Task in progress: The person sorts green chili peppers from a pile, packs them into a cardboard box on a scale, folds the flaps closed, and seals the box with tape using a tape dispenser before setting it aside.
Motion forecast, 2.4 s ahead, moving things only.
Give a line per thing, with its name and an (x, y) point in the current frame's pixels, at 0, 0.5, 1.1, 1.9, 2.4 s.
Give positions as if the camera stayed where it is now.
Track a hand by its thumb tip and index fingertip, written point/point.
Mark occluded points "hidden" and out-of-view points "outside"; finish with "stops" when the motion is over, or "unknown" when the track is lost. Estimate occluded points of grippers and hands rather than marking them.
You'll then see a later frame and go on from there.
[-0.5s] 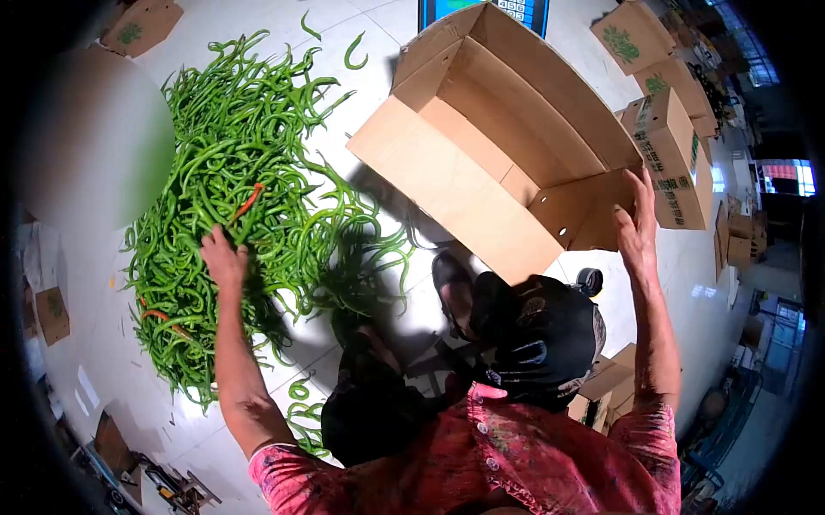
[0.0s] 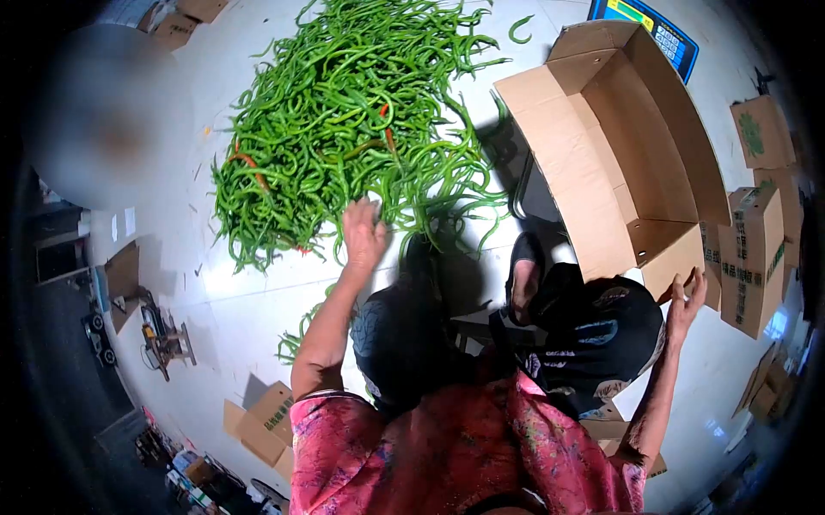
bunch of green chili peppers: hidden hidden (350, 117) (276, 139) (365, 203)
left hand: (377, 224)/(374, 203) (329, 149)/(328, 124) (346, 131)/(371, 104) (275, 134)/(286, 94) (373, 196)/(382, 158)
right hand: (679, 279)/(698, 269) (514, 280)/(510, 261) (456, 284)/(453, 269) (445, 256)/(443, 239) (381, 188)/(400, 132)

